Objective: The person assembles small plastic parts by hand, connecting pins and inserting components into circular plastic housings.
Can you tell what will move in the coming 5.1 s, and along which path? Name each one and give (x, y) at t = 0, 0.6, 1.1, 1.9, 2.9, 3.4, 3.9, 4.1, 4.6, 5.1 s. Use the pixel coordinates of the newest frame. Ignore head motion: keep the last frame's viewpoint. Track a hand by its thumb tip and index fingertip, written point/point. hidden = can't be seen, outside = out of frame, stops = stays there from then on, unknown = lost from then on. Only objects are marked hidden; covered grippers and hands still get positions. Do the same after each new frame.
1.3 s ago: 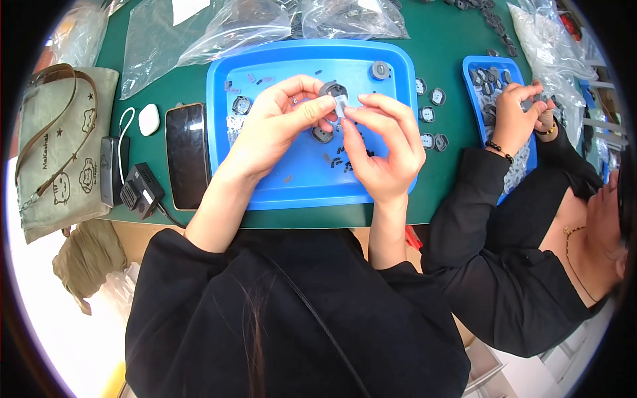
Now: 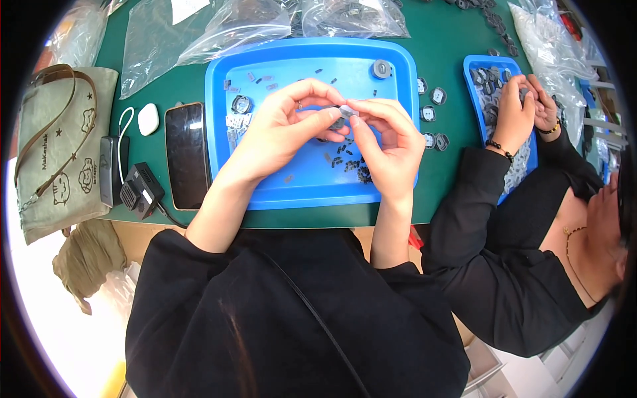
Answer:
dark gray circular plastic housing: (335, 120) (325, 119) (319, 118) (310, 109) (312, 112) (311, 112) (304, 114) (305, 115) (306, 117) (315, 129)
small white plastic insert: (347, 111) (348, 118) (342, 116) (335, 106) (342, 108) (342, 106) (341, 109) (338, 114) (341, 118) (346, 115)
left hand: (335, 114)/(343, 102) (336, 120)/(343, 106) (333, 115)/(346, 103) (323, 104)/(335, 87) (329, 109)/(341, 92) (332, 111)/(341, 94) (331, 114)/(338, 100) (330, 116)/(335, 103) (333, 118)/(337, 109) (331, 115)/(343, 104)
right hand: (352, 121)/(354, 100) (342, 124)/(347, 108) (344, 125)/(347, 105) (359, 115)/(365, 108) (353, 120)/(357, 109) (353, 122)/(350, 112) (349, 124)/(349, 113) (346, 128)/(346, 117) (346, 128)/(349, 109) (350, 120)/(349, 119)

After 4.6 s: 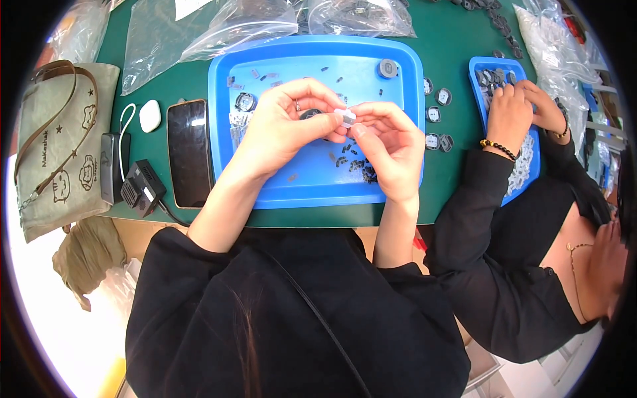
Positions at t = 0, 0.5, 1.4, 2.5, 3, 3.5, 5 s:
dark gray circular plastic housing: (312, 116) (320, 128) (333, 102) (342, 107) (343, 105) (345, 108) (348, 114)
small white plastic insert: (346, 117) (352, 114) (366, 109) (357, 110) (369, 103) (362, 112) (352, 117)
left hand: (338, 118)/(342, 108) (337, 114)/(349, 104) (336, 120)/(350, 88) stops
right hand: (352, 128)/(355, 109) (355, 119)/(355, 118) (369, 116)/(372, 100) (361, 119)/(367, 99) (375, 108)/(377, 94) (360, 118)/(366, 105) (358, 122)/(368, 114)

